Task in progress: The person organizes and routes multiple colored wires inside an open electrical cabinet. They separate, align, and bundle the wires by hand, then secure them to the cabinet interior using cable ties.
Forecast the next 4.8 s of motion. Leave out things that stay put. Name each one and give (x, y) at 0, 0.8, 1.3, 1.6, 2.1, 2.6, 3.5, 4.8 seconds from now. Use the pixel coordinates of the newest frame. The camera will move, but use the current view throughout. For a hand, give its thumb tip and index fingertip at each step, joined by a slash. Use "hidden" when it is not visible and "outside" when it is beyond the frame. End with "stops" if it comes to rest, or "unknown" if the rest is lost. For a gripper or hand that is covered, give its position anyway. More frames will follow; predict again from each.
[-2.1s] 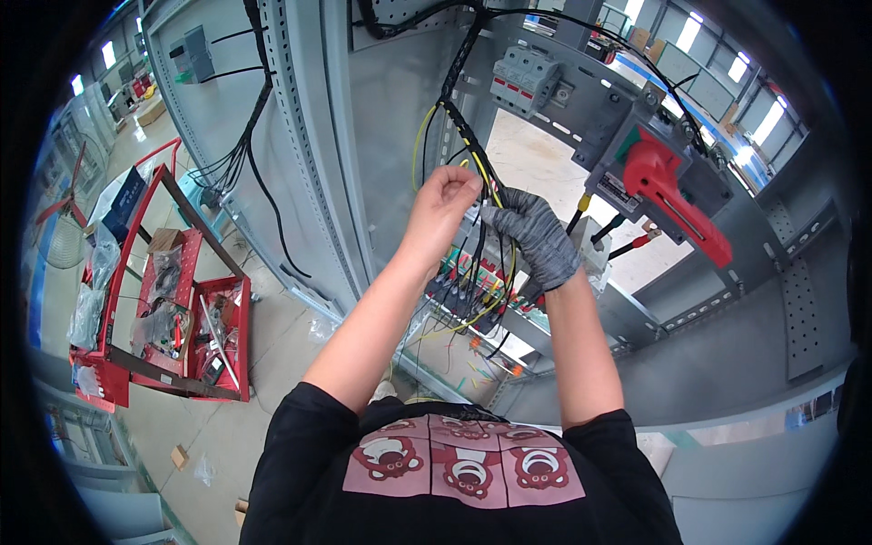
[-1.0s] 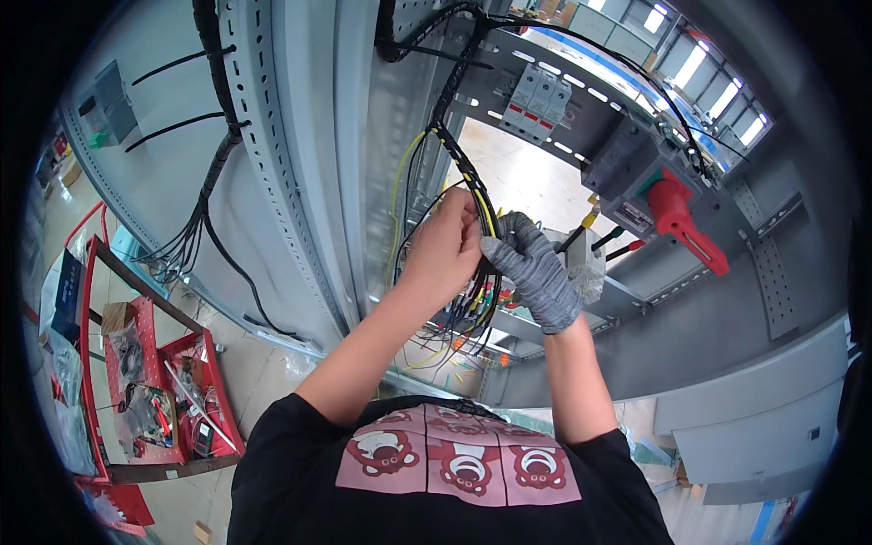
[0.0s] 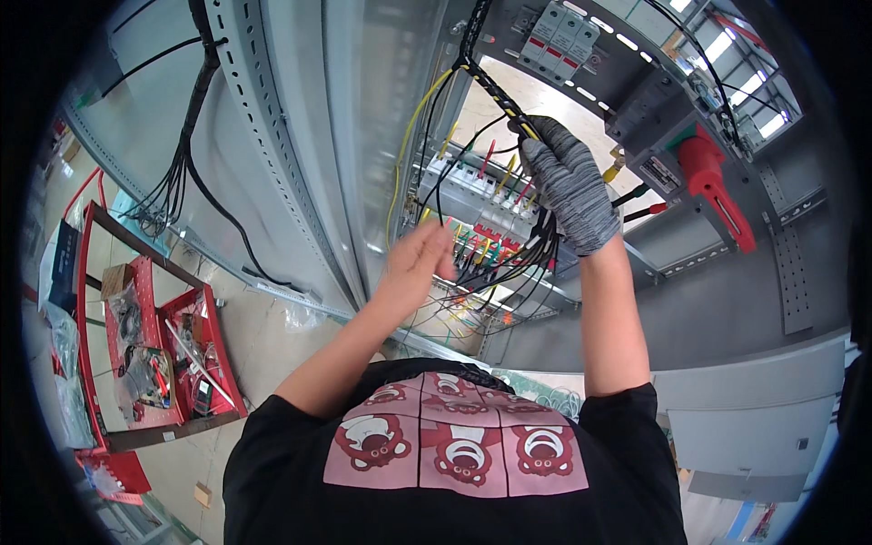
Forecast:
black and yellow wire bundle: (542, 170) (542, 164) (541, 158) (544, 163) (539, 157) (538, 156) (518, 151) (537, 150)
single thin black wire: (439, 204) (336, 147) (415, 185) stops
left hand: (446, 234)/(453, 247) (130, 261)/(122, 244) (441, 252)/(431, 210) (517, 146)/(515, 137) (491, 156)/(498, 143) (475, 159)/(485, 147) (468, 156)/(466, 149) (520, 138)/(519, 132)
right hand: (527, 143)/(518, 131) (522, 133)/(514, 117) (523, 139)/(509, 130) (537, 138)/(520, 132) (535, 146)/(526, 138) (533, 142)/(521, 133) (509, 137)/(514, 125) (540, 127)/(536, 147)

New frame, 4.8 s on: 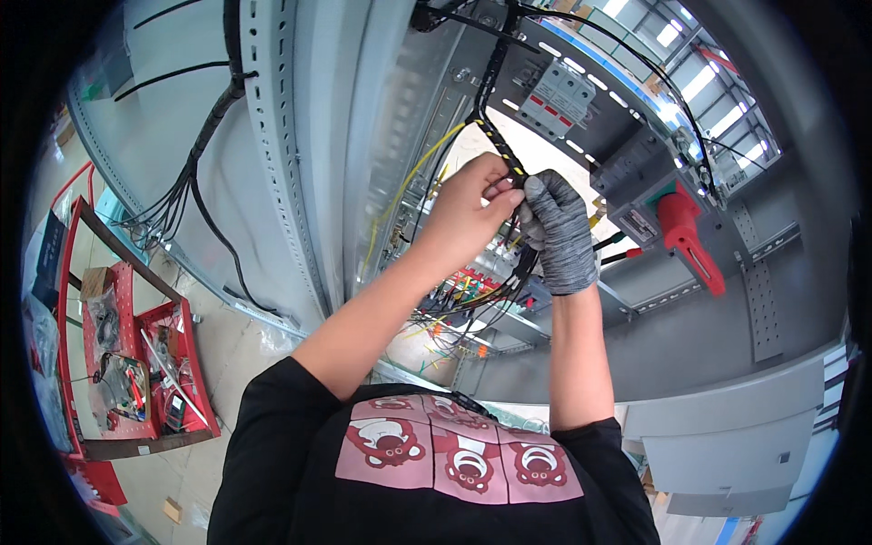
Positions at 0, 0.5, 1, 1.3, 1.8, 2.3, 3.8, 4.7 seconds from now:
black and yellow wire bundle: (525, 202) (519, 214) (522, 230) (521, 230) (512, 224) (515, 215) (512, 241) (512, 246)
left hand: (510, 190)/(509, 183) (478, 183)/(481, 172) (497, 306)/(493, 288) (493, 298)/(487, 288) (483, 237)/(481, 232) (507, 207)/(504, 240) (490, 324)/(487, 297) (519, 307)/(506, 297)
right hand: (529, 180)/(524, 199) (513, 185)/(509, 211) (510, 185)/(501, 207) (510, 179)/(506, 208) (505, 181)/(496, 197) (496, 204)/(502, 182) (516, 186)/(496, 193) (509, 185)/(493, 201)

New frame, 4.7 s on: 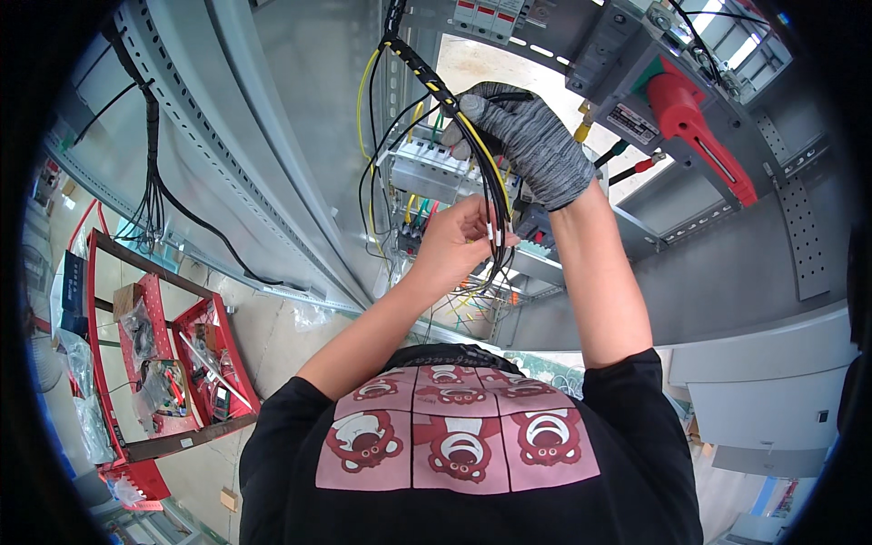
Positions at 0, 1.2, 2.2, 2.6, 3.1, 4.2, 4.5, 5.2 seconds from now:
black and yellow wire bundle: (490, 170) (467, 145) (486, 146) (492, 150) (505, 149) (491, 155) (490, 144) (495, 154)
left hand: (515, 239)/(498, 229) (426, 174)/(423, 163) (451, 139)/(447, 136) (473, 157)/(457, 145) (461, 162)/(462, 174) (424, 146)/(410, 151) (403, 141)/(400, 140) (469, 121)/(485, 106)
right hand: (465, 101)/(457, 124) (464, 103)/(460, 125) (478, 105)/(477, 127) (482, 101)/(482, 127) (483, 104)/(480, 125) (477, 100)/(475, 127) (476, 98)/(476, 125) (492, 123)/(475, 132)

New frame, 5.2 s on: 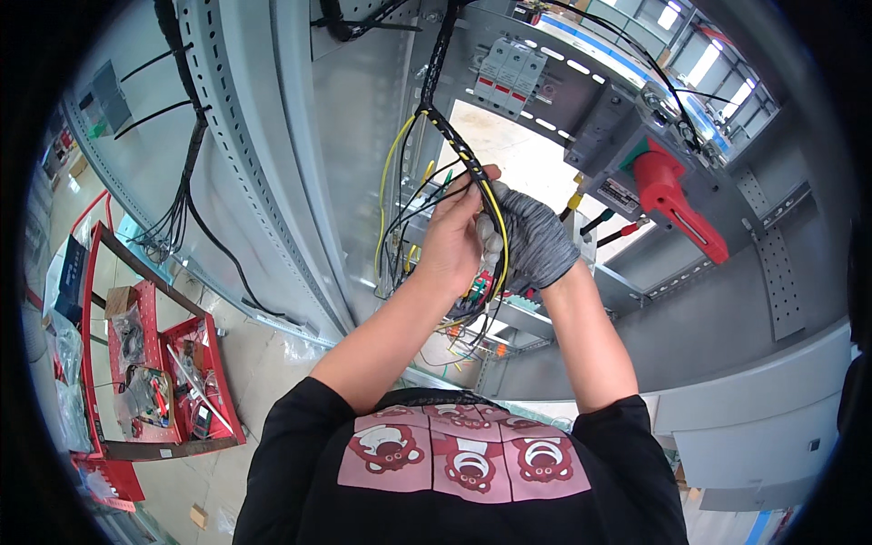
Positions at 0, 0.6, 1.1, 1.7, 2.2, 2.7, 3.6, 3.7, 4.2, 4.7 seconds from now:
black and yellow wire bundle: (496, 218) (496, 209) (498, 212) (495, 230) (488, 235) (485, 232) (484, 227) stops
left hand: (477, 187)/(491, 173) (469, 193)/(475, 191) (499, 221)/(501, 229) (482, 215)/(482, 196) (482, 217)/(474, 223) (475, 218)/(478, 213) (483, 226)/(486, 211) (489, 224)/(492, 209) (487, 227)/(492, 213) (490, 235)/(486, 213)
right hand: (496, 189)/(480, 196) (492, 197)/(493, 194) (488, 211)/(490, 190) (491, 202)/(477, 198) (490, 222)/(487, 213) (488, 226)/(493, 214) (499, 215)/(506, 205) (505, 215)/(511, 206) (504, 218)/(513, 217) (493, 214)/(502, 217)

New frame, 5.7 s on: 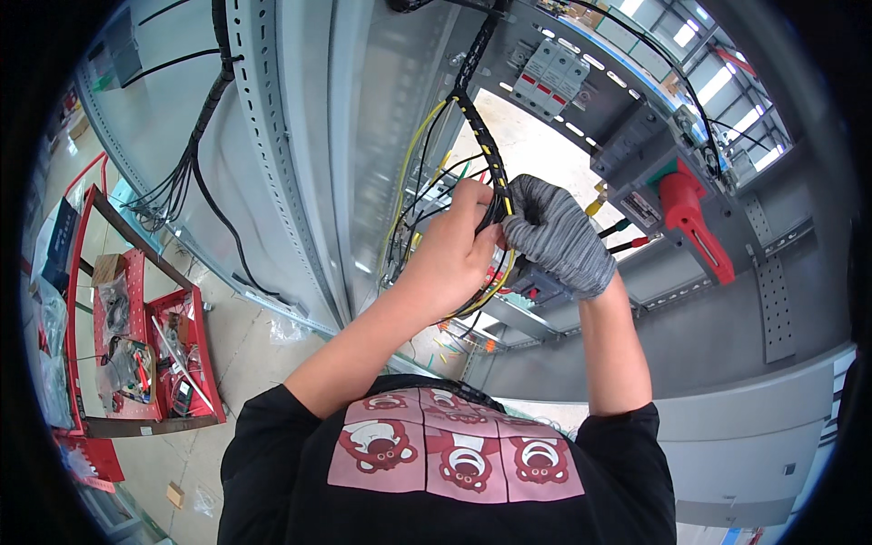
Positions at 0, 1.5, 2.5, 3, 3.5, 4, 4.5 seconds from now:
black and yellow wire bundle: (501, 214) (489, 212) (490, 205) (499, 206) (491, 208) (497, 231) (486, 270)
left hand: (492, 227)/(488, 200) (494, 224)/(492, 226) (483, 229)/(480, 200) (497, 219)/(494, 225) (500, 239)/(487, 214) (485, 285)/(494, 296) (475, 338)/(480, 346)
right hand: (509, 224)/(509, 214) (502, 208)/(505, 208) (493, 214)/(507, 206) (505, 185)/(498, 193) (490, 203)/(496, 195) (500, 173)/(487, 200) (497, 172)/(468, 189)

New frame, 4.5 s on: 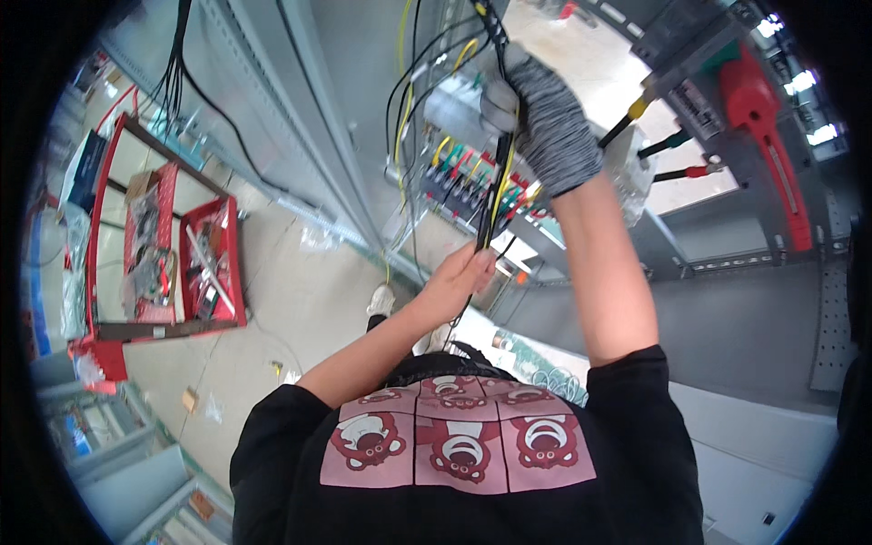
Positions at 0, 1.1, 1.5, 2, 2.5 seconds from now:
black and yellow wire bundle: (501, 170) (424, 326) (472, 399) (542, 345) (506, 360)
left hand: (486, 254)/(491, 265) (450, 243)/(456, 265) (439, 269)/(477, 281) (320, 349)/(318, 343) (451, 399)/(457, 392)
right hand: (513, 50)/(479, 69) (436, 401)/(432, 377) (468, 380)/(451, 391) (534, 328)/(520, 340) (501, 353)/(478, 333)

